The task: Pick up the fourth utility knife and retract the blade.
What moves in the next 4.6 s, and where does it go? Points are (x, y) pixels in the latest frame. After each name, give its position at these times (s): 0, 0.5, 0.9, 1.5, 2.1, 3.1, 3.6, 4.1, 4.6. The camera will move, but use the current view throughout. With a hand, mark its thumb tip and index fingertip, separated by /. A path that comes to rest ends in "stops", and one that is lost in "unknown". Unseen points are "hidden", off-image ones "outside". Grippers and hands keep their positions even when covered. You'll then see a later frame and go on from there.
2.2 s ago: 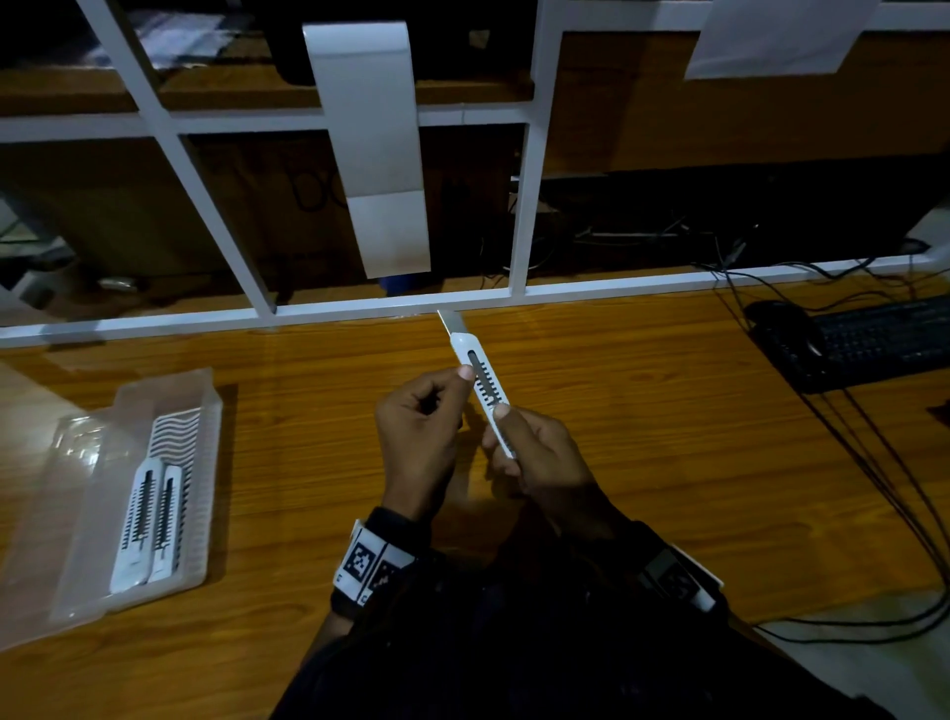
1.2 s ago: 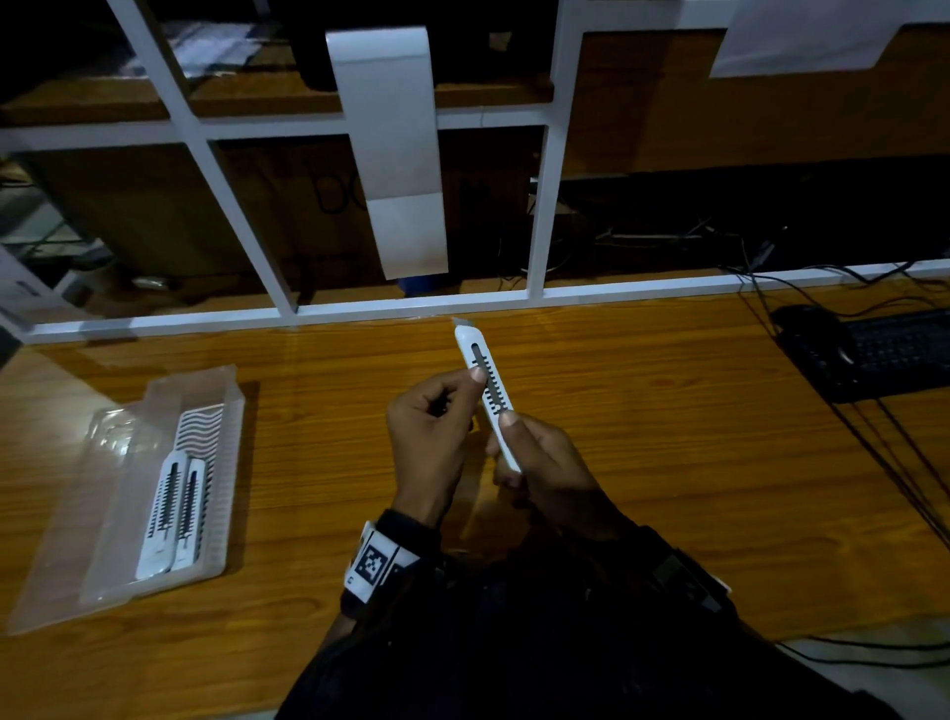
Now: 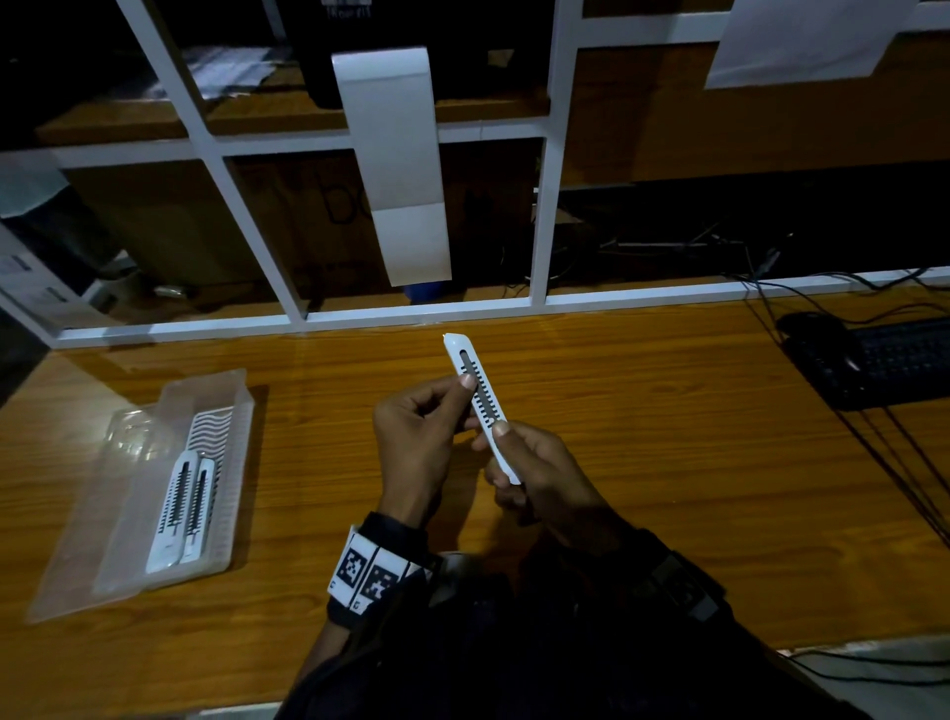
white utility knife: (482, 404) (487, 408) (484, 401) (502, 414) (486, 415) (481, 418) (484, 417) (409, 464) (267, 546)
left hand: (467, 381)/(474, 377) (473, 385)/(481, 383) (468, 375)/(475, 370) (476, 390)/(486, 391) (454, 394)/(464, 399) (452, 392)/(460, 398) (453, 393)/(458, 400) (369, 454)/(373, 457) (196, 585)/(198, 559)
right hand: (498, 420)/(476, 444) (495, 422)/(475, 438) (490, 427)/(466, 433) (495, 450)/(473, 449) (502, 456)/(476, 460) (495, 457)/(471, 458) (493, 458)/(468, 468) (406, 527)/(403, 500) (252, 617)/(269, 567)

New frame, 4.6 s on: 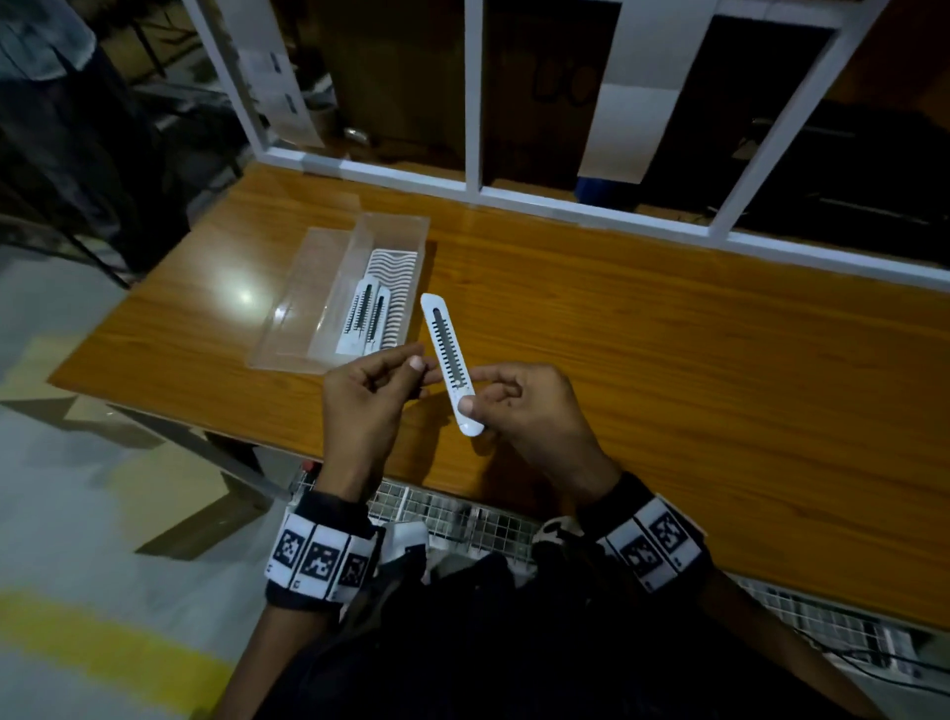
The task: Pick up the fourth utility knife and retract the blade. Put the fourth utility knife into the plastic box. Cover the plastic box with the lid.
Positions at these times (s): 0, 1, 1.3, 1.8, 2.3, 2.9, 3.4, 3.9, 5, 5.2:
white utility knife: (451, 364) (411, 331) (551, 365) stops
clear plastic box: (377, 294) (377, 294) (409, 304) (543, 331) stops
clear plastic lid: (303, 298) (303, 298) (314, 298) (413, 309) (483, 233) (557, 229) (562, 235) (550, 314) (543, 323) (543, 322)
left hand: (417, 364)/(418, 347) (301, 308)/(287, 293) (313, 355)/(276, 308) (395, 350)/(381, 319) (454, 276)/(451, 260) (493, 252)/(484, 292) (478, 205)/(493, 231) (516, 256)/(505, 220) (502, 373)/(478, 380) (497, 369)/(486, 367)
right hand: (459, 402)/(466, 375) (380, 323)/(395, 308) (445, 338)/(444, 351) (570, 367)/(574, 381) (583, 312)/(586, 322) (586, 278)/(590, 270) (609, 257)/(583, 257) (574, 303)/(616, 265) (556, 396)/(572, 399) (555, 394)/(566, 406)

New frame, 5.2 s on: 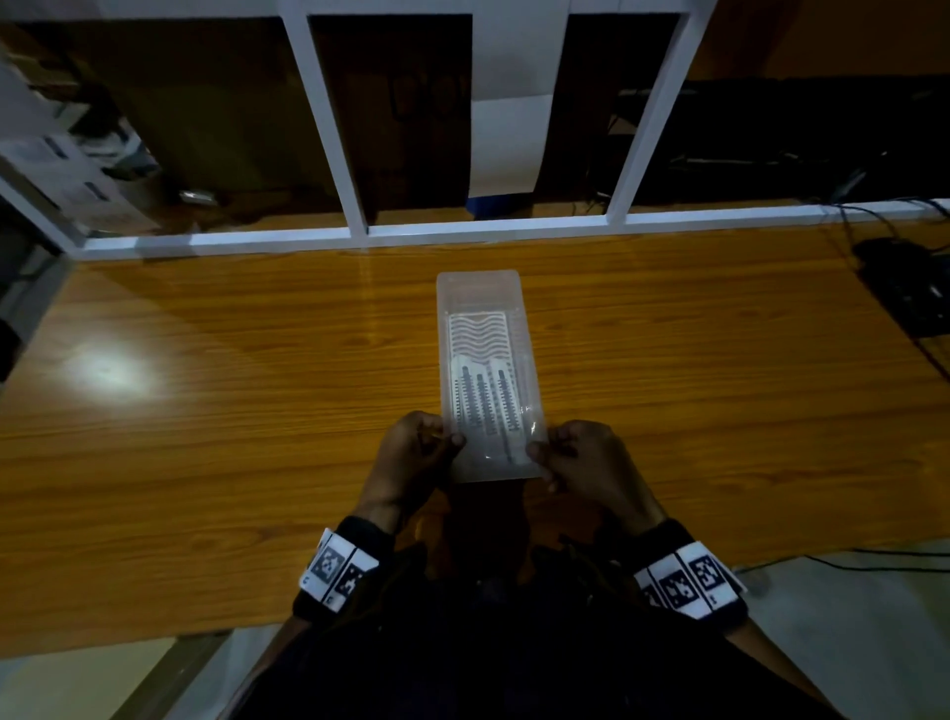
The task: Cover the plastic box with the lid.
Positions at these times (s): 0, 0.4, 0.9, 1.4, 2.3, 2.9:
left hand: (457, 439)/(446, 442) (464, 430)/(445, 439) (454, 327)/(434, 327) (453, 319)/(436, 325) (446, 261)/(442, 273) (460, 360)/(450, 327)
right hand: (527, 448)/(540, 455) (529, 443)/(542, 456) (524, 360)/(538, 364) (518, 350)/(534, 342) (511, 265)/(519, 298) (511, 362)/(515, 328)

